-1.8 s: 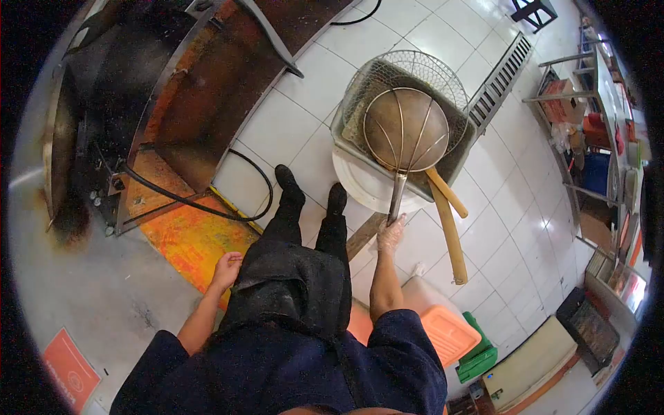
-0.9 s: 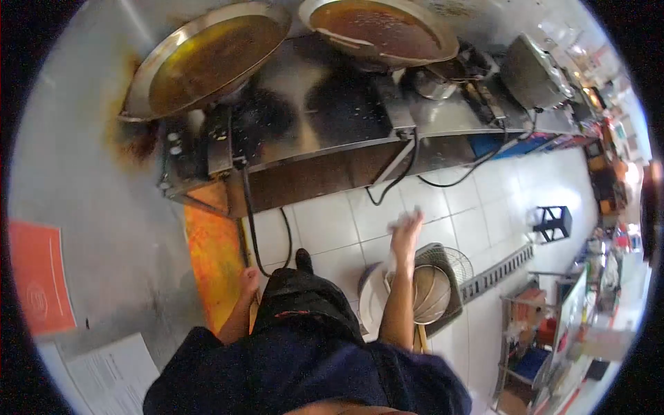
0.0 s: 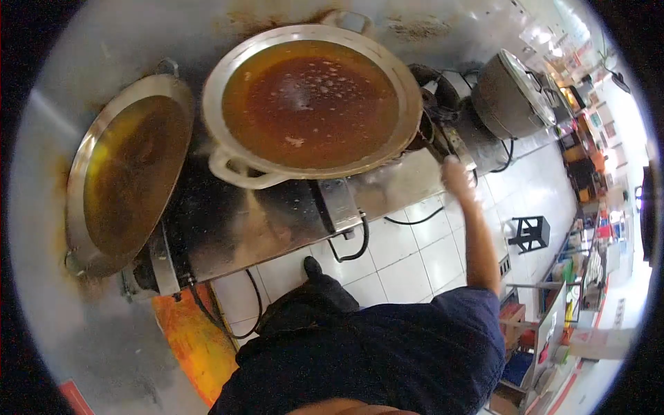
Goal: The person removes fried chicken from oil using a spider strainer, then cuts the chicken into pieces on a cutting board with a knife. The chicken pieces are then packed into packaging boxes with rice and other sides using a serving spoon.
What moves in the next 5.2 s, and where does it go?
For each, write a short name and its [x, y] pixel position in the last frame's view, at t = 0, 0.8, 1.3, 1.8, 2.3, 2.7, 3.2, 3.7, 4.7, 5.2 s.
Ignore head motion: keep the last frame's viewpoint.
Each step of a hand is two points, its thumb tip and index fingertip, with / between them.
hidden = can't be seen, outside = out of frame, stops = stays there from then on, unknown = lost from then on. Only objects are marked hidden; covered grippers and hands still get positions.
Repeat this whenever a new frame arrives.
fine mesh skimmer with wooden handle: [427, 135] outside [132, 115] [116, 210] [82, 217] [117, 105] [106, 181] [96, 228] [121, 108] [105, 186]
left hand: [248, 337]/[247, 340] [266, 336]/[268, 338] [257, 349]/[258, 346] [242, 354]/[243, 351] [238, 353]/[236, 349] [241, 349]/[241, 345] [245, 355]/[246, 352] [240, 350]/[241, 347] stops
right hand: [445, 166]/[450, 167] [451, 78]/[447, 64] [162, 96]/[167, 90] [134, 193]/[145, 183] [100, 199]/[107, 202] [143, 101]/[152, 95] [124, 167]/[134, 153] [107, 201]/[118, 195] [146, 96]/[155, 86] [124, 165]/[130, 155]

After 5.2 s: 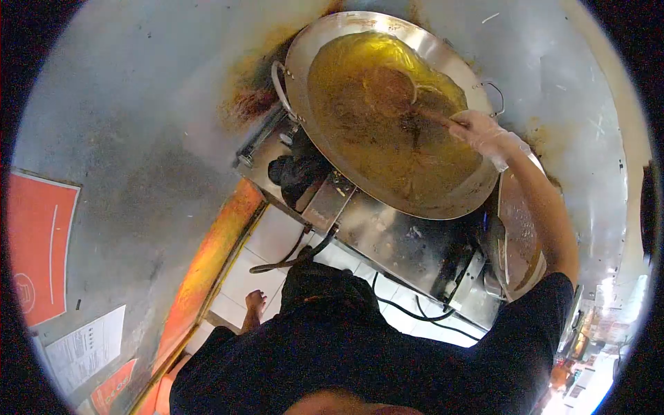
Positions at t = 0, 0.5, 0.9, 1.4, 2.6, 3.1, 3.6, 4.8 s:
fine mesh skimmer with wooden handle: [396, 94] [377, 131] [420, 121] [482, 143] [590, 226] [558, 283] [561, 301] hidden
left hand: [259, 291]/[261, 289] [257, 288]/[259, 285] [256, 279]/[259, 279] [274, 247]/[276, 249] [307, 262]/[306, 263] [326, 304]/[325, 303] [346, 289]/[345, 288] [480, 364]/[478, 360]
right hand: [452, 130]/[453, 126] [459, 170]/[454, 169] [477, 191]/[469, 192] [472, 202]/[469, 199] [539, 279]/[551, 252] [551, 305]/[547, 297] [532, 333]/[531, 330] [483, 406]/[483, 404]

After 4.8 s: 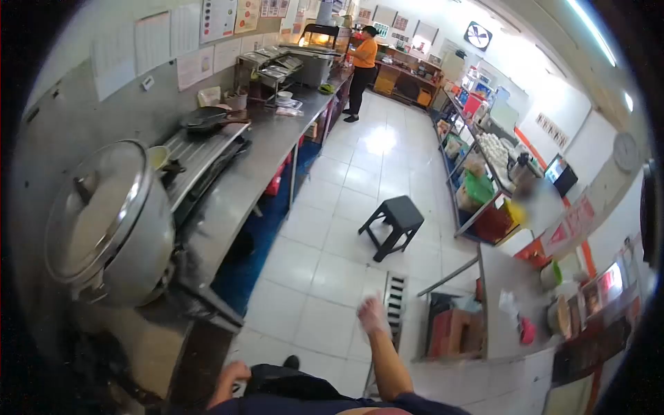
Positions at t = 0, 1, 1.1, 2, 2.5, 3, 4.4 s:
sliding glass door of food warmer: hidden [357, 37] [357, 37] [340, 54] [330, 58] [331, 54] hidden
left hand: [251, 372]/[246, 371] [384, 113]/[382, 112] [386, 110]/[385, 110] [347, 53]/[340, 54] [325, 53]/[324, 56] [344, 61]/[345, 62] [337, 64]/[335, 65]
right hand: [372, 296]/[365, 301] [386, 110]/[394, 117] [391, 109]/[397, 116] [373, 72]/[371, 73] [352, 63]/[351, 64] [338, 64]/[335, 63] [350, 62]/[350, 65]

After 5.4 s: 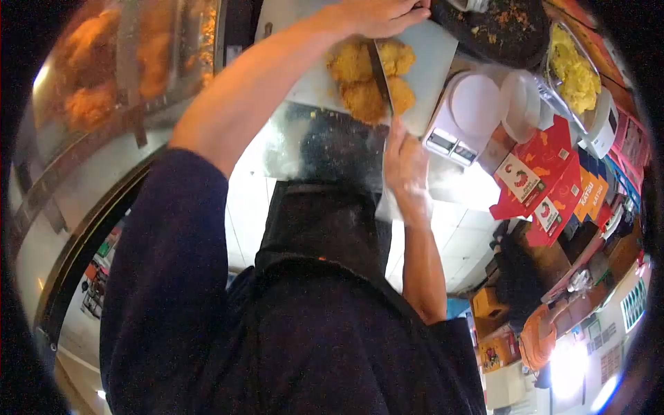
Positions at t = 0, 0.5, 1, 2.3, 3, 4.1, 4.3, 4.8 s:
white-handled kitchen knife: [382, 79] [364, 83] [349, 94] [415, 95] [287, 72] [290, 93] stops
breaded chicken cutlet: [376, 100] [376, 100] [376, 100] [376, 100] [376, 100] [433, 142] [577, 274] [605, 199]
left hand: [429, 14]/[420, 4] [414, 13]/[407, 5] [383, 12]/[373, 10] [468, 30]/[467, 20] [239, 222]/[264, 205] [336, 259]/[346, 257] [326, 208]/[327, 207] [413, 207]/[408, 209]
right hand: [394, 123]/[391, 141] [375, 126]/[373, 144] [364, 132]/[363, 153] [420, 130]/[413, 150] [299, 139]/[321, 128] [427, 151]/[442, 121] [569, 284]/[583, 257] [604, 195]/[604, 189]

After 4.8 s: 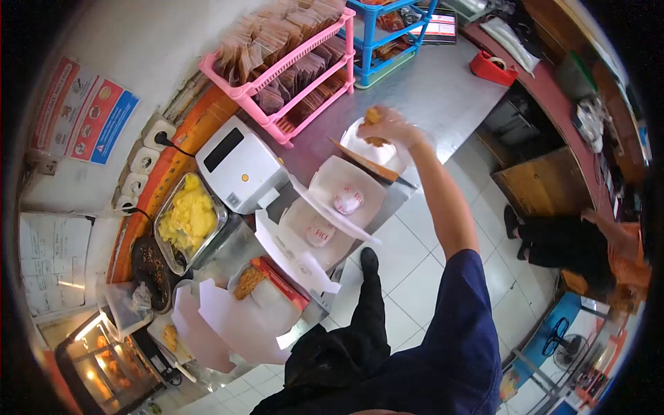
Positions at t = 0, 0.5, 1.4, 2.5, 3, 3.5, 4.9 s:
breaded chicken cutlet: [375, 126] [330, 158] hidden hidden hidden hidden hidden
breaded chicken cutlet: [171, 337] [171, 337] [168, 338] [238, 297] [327, 196] hidden hidden
left hand: [278, 375]/[279, 377] [267, 396]/[264, 396] [203, 412]/[203, 410] [260, 391]/[263, 392] [285, 398]/[287, 400] outside outside
right hand: [360, 134]/[369, 121] [298, 189]/[292, 202] [169, 351]/[161, 333] [221, 326]/[218, 267] [322, 178]/[318, 155] outside [107, 404]/[105, 403]

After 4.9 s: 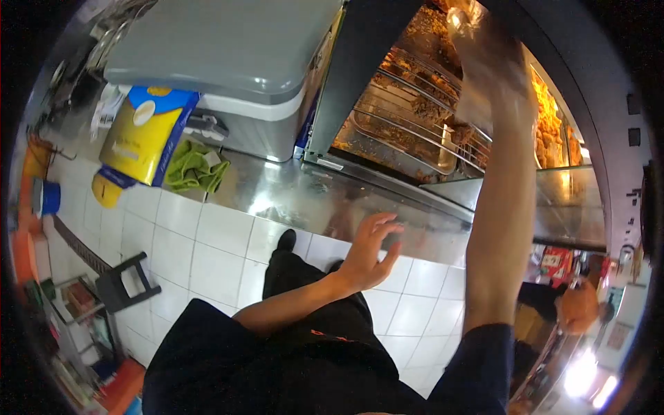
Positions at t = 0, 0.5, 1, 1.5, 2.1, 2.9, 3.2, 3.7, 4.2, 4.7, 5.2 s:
white-handled kitchen knife: [515, 231] [515, 231] [515, 231] [515, 231] [515, 231] [515, 231] [516, 229] [517, 224] [518, 219] [542, 230] [538, 233]
breaded chicken cutlet: hidden hidden [449, 90] [504, 298] [549, 278] [552, 273] [550, 279] [553, 255] [530, 224] [529, 224] [528, 230]
paper order ticket: hidden hidden hidden [620, 235] [618, 225] [587, 287] [578, 297] hidden hidden hidden hidden
sliding glass door of food warmer: [524, 202] [524, 202] [524, 202] [529, 203] [610, 290] hidden hidden hidden hidden hidden hidden
left hand: [398, 245]/[400, 225] [295, 236]/[298, 229] [350, 246]/[355, 239] [514, 210]/[502, 187] [615, 267]/[617, 258] [586, 290]/[585, 289] [580, 297]/[580, 295] [584, 300]/[586, 296] [526, 267]/[525, 267] [531, 219]/[529, 214] [548, 214]/[546, 213]
right hand: [464, 12]/outside [441, 16]/[444, 6] [485, 134]/[527, 126] [508, 312]/[516, 305] [551, 288]/[555, 282] [554, 285]/[555, 281] [550, 292]/[550, 286] [557, 263]/[560, 255] [516, 247]/[516, 243] [543, 248]/[536, 255] [536, 243]/[531, 254]

